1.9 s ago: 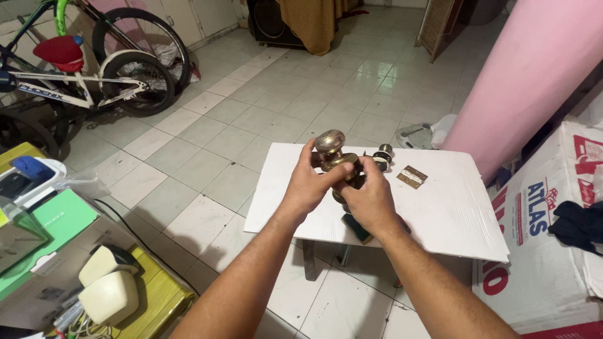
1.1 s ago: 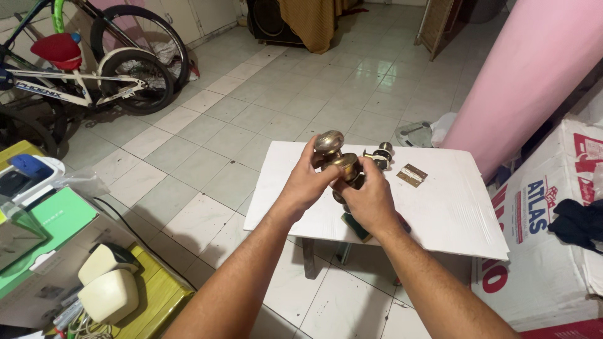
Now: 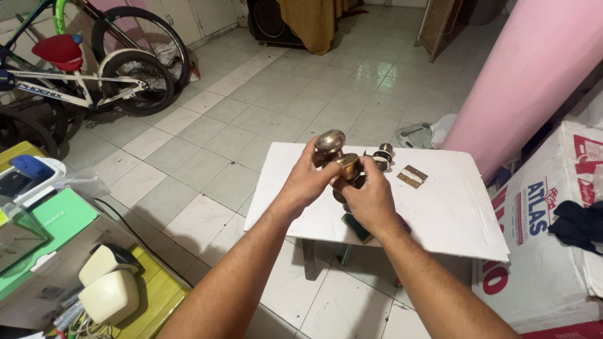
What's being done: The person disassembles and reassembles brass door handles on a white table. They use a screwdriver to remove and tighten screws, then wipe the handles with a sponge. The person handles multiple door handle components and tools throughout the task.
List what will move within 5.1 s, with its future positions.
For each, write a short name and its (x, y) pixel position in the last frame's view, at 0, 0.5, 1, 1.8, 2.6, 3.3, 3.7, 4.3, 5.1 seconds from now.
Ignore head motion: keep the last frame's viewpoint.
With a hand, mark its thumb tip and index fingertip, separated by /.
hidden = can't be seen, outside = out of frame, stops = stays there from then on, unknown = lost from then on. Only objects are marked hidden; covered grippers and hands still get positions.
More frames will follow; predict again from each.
left hand: (344, 165)/(329, 136) (343, 161)/(322, 137) (348, 167)/(330, 148) (346, 169)/(326, 145) (341, 162)/(317, 139) (340, 162)/(316, 138) (342, 164)/(316, 138) (341, 165)/(327, 148) (340, 167)/(309, 146)

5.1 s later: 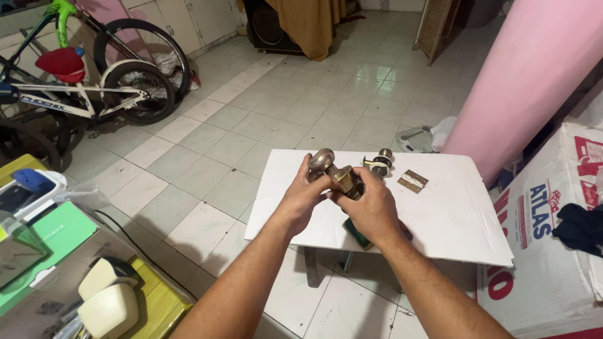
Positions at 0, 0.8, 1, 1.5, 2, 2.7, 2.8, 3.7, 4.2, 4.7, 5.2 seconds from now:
brass double doorknob assembly: (342, 178) (342, 179) (343, 179) (341, 179) (341, 181) (343, 188) (343, 187) (327, 188) (322, 182) (322, 180) (324, 176)
left hand: (339, 178)/(308, 156) (331, 178)/(304, 156) (338, 185)/(327, 162) (333, 181)/(308, 158) (329, 174)/(307, 157) (335, 189)/(316, 165) (335, 189)/(315, 166) (329, 202)/(329, 188) (323, 197)/(319, 178) (325, 195)/(321, 183) (326, 202)/(322, 176)
right hand: (330, 196)/(349, 175) (331, 197)/(351, 174) (331, 196)/(351, 173) (330, 196)/(351, 175) (332, 200)/(349, 175) (339, 205)/(347, 176) (339, 206)/(345, 176) (332, 202)/(318, 166) (324, 186)/(326, 175) (322, 183)/(323, 178) (318, 192)/(317, 186)

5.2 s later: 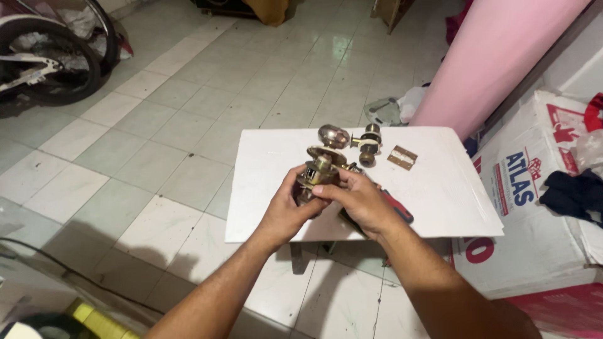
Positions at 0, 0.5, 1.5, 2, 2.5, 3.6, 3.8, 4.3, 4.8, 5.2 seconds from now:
left hand: (328, 201)/(316, 167) (323, 201)/(324, 198) (328, 201)/(327, 197) (326, 197)/(324, 196) (327, 195)/(325, 190) (322, 196)/(317, 182) (323, 197)/(315, 182) (323, 194)/(316, 187) (319, 194)/(315, 178) (318, 193)/(314, 181)
right hand: (318, 190)/(312, 181) (319, 194)/(319, 177) (329, 190)/(326, 173) (330, 192)/(328, 168) (324, 194)/(328, 170) (320, 194)/(323, 166) (319, 193)/(322, 168) (319, 190)/(322, 164) (314, 194)/(321, 164) (313, 192)/(321, 167)

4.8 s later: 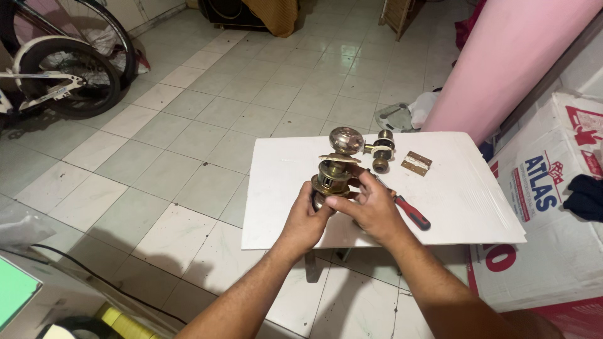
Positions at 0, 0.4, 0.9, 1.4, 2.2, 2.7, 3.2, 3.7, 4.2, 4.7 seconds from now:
brass double doorknob assembly: (334, 174) (333, 174) (335, 176) (342, 180) (340, 195) (337, 194) (330, 189) stops
left hand: (336, 201)/(331, 185) (335, 200)/(330, 187) (336, 203)/(331, 191) (342, 209)/(337, 192) (340, 198)/(338, 184) (345, 203)/(339, 189) (336, 191)/(328, 179) (326, 181)/(322, 174) (342, 203)/(331, 195) (343, 204)/(331, 189)
right hand: (332, 200)/(337, 170) (330, 198)/(337, 173) (334, 195)/(336, 170) (338, 190)/(340, 175) (353, 197)/(351, 173) (357, 175)/(349, 169) (352, 184)/(350, 183) (348, 186)/(341, 183) (337, 187)/(331, 190) (336, 189)/(331, 187)

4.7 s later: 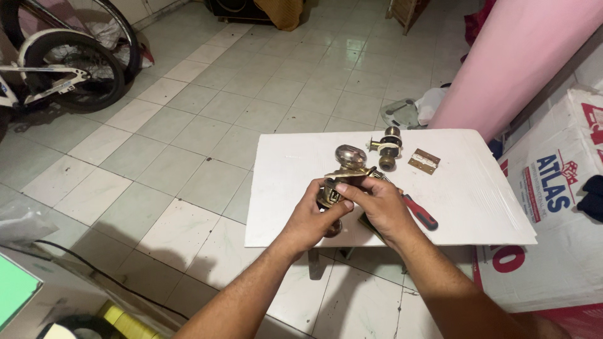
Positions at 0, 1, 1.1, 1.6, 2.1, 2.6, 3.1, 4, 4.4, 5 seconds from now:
brass double doorknob assembly: (339, 190) (342, 192) (342, 192) (341, 191) (341, 193) (339, 191) (338, 192) (326, 184) (323, 185) (320, 185)
green scouring sponge: (371, 227) (371, 227) (371, 227) (371, 227) (371, 227) (371, 227) (371, 227) (372, 219) (353, 209) (347, 215)
left hand: (350, 205)/(338, 189) (337, 185)/(338, 183) (336, 186)/(339, 183) (337, 186)/(327, 169) (339, 189)/(331, 173) (341, 189)/(334, 179) (340, 189)/(334, 180) (324, 177)/(322, 171) (315, 180)/(320, 176) (319, 180)/(321, 177)
right hand: (343, 189)/(338, 187) (363, 181)/(355, 185) (359, 182)/(355, 187) (359, 185)/(354, 187) (357, 188)/(357, 193) (353, 187)/(354, 192) (351, 187)/(351, 189) (370, 227)/(379, 207) (357, 225)/(366, 202) (389, 224)/(387, 211)

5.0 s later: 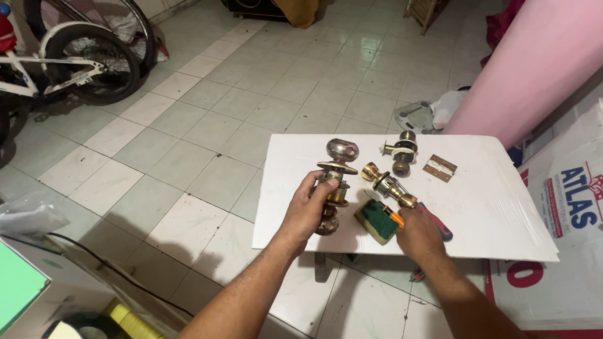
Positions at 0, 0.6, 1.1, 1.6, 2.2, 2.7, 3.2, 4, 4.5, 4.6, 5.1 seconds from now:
brass double doorknob assembly: (334, 186) (332, 183) (329, 184) (329, 180) (328, 177) (322, 175) (317, 173) (312, 173) (323, 178) (322, 177) (326, 181)
orange and black screwdriver: (393, 216) (392, 199) (360, 186) (364, 190) (354, 191) (351, 188) (349, 187) (341, 189) (348, 196) (347, 196) (344, 200)
left hand: (334, 181)/(336, 178) (329, 178)/(332, 176) (323, 175)/(333, 177) (322, 171)/(332, 175) (315, 167)/(330, 172) (307, 165)/(327, 169) (304, 163)/(321, 168) (299, 164)/(316, 168) (312, 169)/(326, 176) (310, 167)/(324, 173) (316, 169)/(328, 176)
right hand: (401, 229)/(400, 215) (397, 211)/(393, 206) (357, 195)/(355, 183) (364, 191)/(353, 187) (369, 186)/(351, 184) (370, 181)/(357, 179) (399, 162)/(385, 156) (376, 198)/(372, 186) (357, 207)/(348, 186) (353, 212)/(347, 187) (350, 209)/(346, 195)

